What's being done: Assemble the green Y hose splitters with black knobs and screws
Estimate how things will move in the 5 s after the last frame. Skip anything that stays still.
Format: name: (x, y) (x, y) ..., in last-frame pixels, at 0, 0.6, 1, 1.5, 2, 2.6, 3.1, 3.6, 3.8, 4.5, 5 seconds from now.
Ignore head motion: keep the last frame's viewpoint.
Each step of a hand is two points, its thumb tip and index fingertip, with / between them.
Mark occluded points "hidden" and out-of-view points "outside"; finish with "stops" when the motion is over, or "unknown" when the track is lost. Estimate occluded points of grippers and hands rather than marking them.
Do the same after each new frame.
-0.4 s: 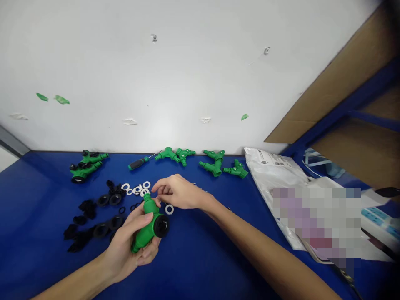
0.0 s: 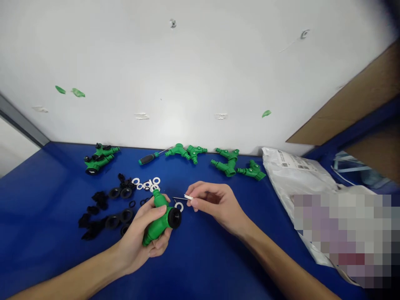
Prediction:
green Y hose splitter: (160, 222) (163, 224) (165, 229) (167, 219) (167, 218) (166, 223) (165, 217) (165, 221) (164, 233) (164, 229) (170, 246)
white washer: (188, 197) (179, 222) (180, 230) hidden hidden (182, 224) (181, 227) (180, 230) (180, 232) (182, 247) (183, 257)
left hand: (170, 202)/(170, 203) (172, 205)/(171, 206) (174, 210)/(174, 211) (179, 209)/(171, 206) (179, 215)/(169, 208) (176, 206)/(174, 208) (174, 203)/(171, 204) (173, 207)/(171, 211) (176, 211)/(176, 218) (175, 209)/(174, 217) (182, 226)/(183, 231)
right hand: (189, 203)/(191, 202) (181, 221)/(181, 223) (182, 235)/(174, 217) (176, 229)/(170, 216) (177, 227)/(180, 214) (178, 225)/(178, 217) (182, 231)/(178, 212) (176, 232)/(174, 218) (181, 228)/(173, 219) (178, 227)/(174, 218) (166, 190)/(166, 195)

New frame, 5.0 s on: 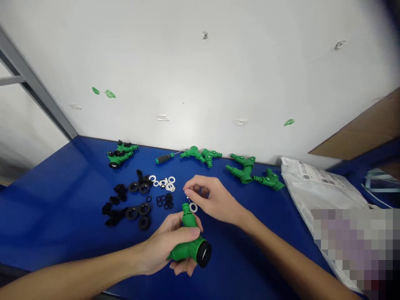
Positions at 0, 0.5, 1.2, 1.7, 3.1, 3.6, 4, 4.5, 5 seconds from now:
green Y hose splitter: (189, 242) (189, 217) (194, 212) (192, 207) (191, 205) (184, 210) (193, 207) (190, 208) (189, 209)
black knob: hidden hidden hidden hidden hidden (172, 203) (217, 202) (217, 206) (217, 200)
left hand: (202, 225)/(201, 230) (191, 200)/(195, 203) (194, 206)/(196, 202) (190, 208)/(190, 201) (202, 211)/(190, 204) (203, 215)/(194, 200) (205, 218)/(195, 207) (203, 220)/(191, 204) (204, 219)/(195, 198)
right hand: (185, 189)/(185, 194) (190, 207)/(187, 195) (206, 212)/(207, 208) (204, 202)/(205, 218) (102, 229)/(98, 233) (170, 200)/(159, 202) (216, 207)/(213, 195) (212, 209)/(212, 200) (220, 196)/(213, 193)

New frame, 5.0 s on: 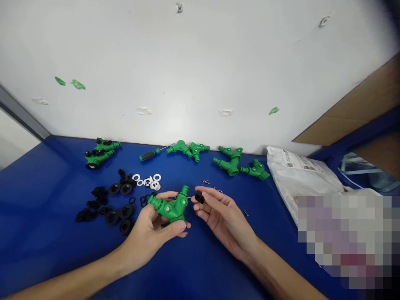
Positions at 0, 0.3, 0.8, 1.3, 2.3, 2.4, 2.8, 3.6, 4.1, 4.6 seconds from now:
green Y hose splitter: (171, 208) (173, 208) (176, 214) (174, 216) (176, 218) (177, 220) (174, 218) (175, 219) (176, 217) (179, 219)
black knob: (199, 197) (195, 198) (188, 209) (182, 216) (183, 222) (184, 221) (181, 220) (181, 212) stops
left hand: (186, 218)/(179, 196) (185, 218)/(180, 194) (188, 224)/(184, 196) (188, 226)/(186, 204) (191, 233)/(193, 221) (192, 233)/(193, 222) (190, 232)/(191, 213) (194, 234)/(195, 220) (189, 218)/(185, 220) (191, 220)/(187, 216)
right hand: (201, 192)/(196, 189) (198, 194)/(194, 195) (193, 206)/(187, 205) (189, 215)/(182, 214) (189, 227)/(180, 223) (186, 228)/(180, 223) (182, 229)/(181, 222) (182, 214)/(184, 224) (191, 204)/(186, 201) (207, 189)/(201, 193)

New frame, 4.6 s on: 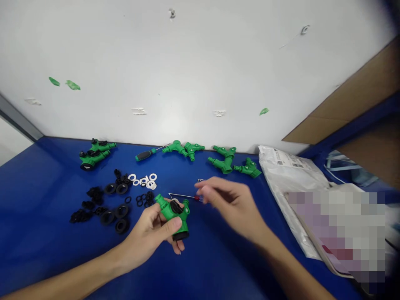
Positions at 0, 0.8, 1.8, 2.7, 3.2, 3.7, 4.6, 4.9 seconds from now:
black knob: (176, 207) (170, 207) (179, 216) (179, 215) (180, 215) (180, 217) stops
left hand: (185, 215)/(182, 213) (179, 213)/(176, 204) (181, 221)/(183, 220) (180, 218)/(184, 216) (181, 217)/(184, 215) (181, 220)/(184, 218) (183, 223)/(186, 220) (182, 225)/(185, 225)
right hand: (200, 186)/(195, 190) (220, 197)/(224, 204) (175, 218)/(183, 225) (180, 215)/(182, 217) (181, 216)/(181, 214) (187, 216)/(184, 221) (188, 218)/(187, 223) (190, 217)/(188, 225)

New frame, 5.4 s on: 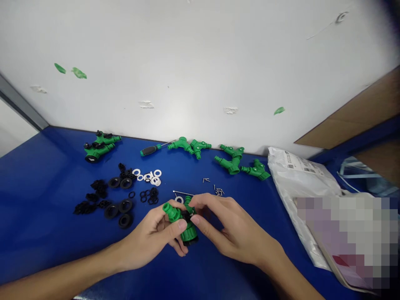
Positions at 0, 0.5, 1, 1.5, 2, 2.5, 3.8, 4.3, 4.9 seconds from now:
green Y hose splitter: (181, 219) (181, 220) (181, 219) (182, 222) (181, 215) (174, 202) (175, 206) stops
black knob: (187, 215) (186, 217) (186, 215) (186, 218) (182, 211) (176, 201) (180, 207) stops
small metal screw: (191, 215) (191, 215) (189, 213) (189, 216) (184, 209) (180, 200) (185, 207) stops
screwdriver with red and clear handle: (186, 193) (186, 193) (186, 193) (186, 193) (186, 193) (244, 193) (237, 199) (237, 202) (236, 206)
left hand: (189, 220)/(190, 217) (188, 220)/(190, 219) (189, 218)/(190, 217) (189, 222)/(191, 220) (184, 214)/(187, 210) (178, 206)/(183, 200) (182, 211)/(186, 207) (186, 210)/(187, 206) (185, 209)/(185, 206)
right hand: (193, 216)/(190, 214) (195, 213)/(193, 221) (192, 214)/(190, 218) (189, 218)/(187, 223) (213, 200)/(210, 199) (256, 196)/(256, 187) (253, 201)/(249, 198) (249, 206)/(250, 193) (242, 206)/(241, 202)

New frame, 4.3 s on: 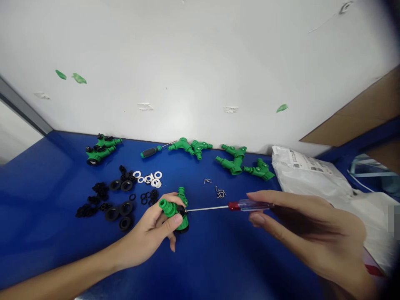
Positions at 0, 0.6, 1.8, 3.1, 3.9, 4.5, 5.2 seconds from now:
green Y hose splitter: (176, 209) (175, 210) (176, 212) (176, 211) (175, 212) (175, 211) (159, 195)
black knob: (181, 210) (180, 209) (182, 215) (181, 211) (181, 213) (181, 212) (154, 196)
small metal screw: (186, 211) (184, 209) (186, 216) (185, 212) (184, 214) (183, 213) (155, 196)
screwdriver with red and clear handle: (233, 206) (233, 211) (241, 218) (238, 222) (234, 219) (236, 219) (205, 204)
left hand: (185, 213)/(186, 208) (184, 212)/(185, 208) (185, 218)/(187, 214) (184, 214)/(185, 211) (186, 217)/(186, 214) (184, 216)/(185, 212) (171, 204)/(164, 187)
right hand: (249, 209)/(249, 195) (242, 209)/(240, 205) (243, 209)/(244, 209) (241, 222)/(244, 218) (239, 218)/(241, 214) (237, 218)/(238, 215) (209, 207)/(210, 208)

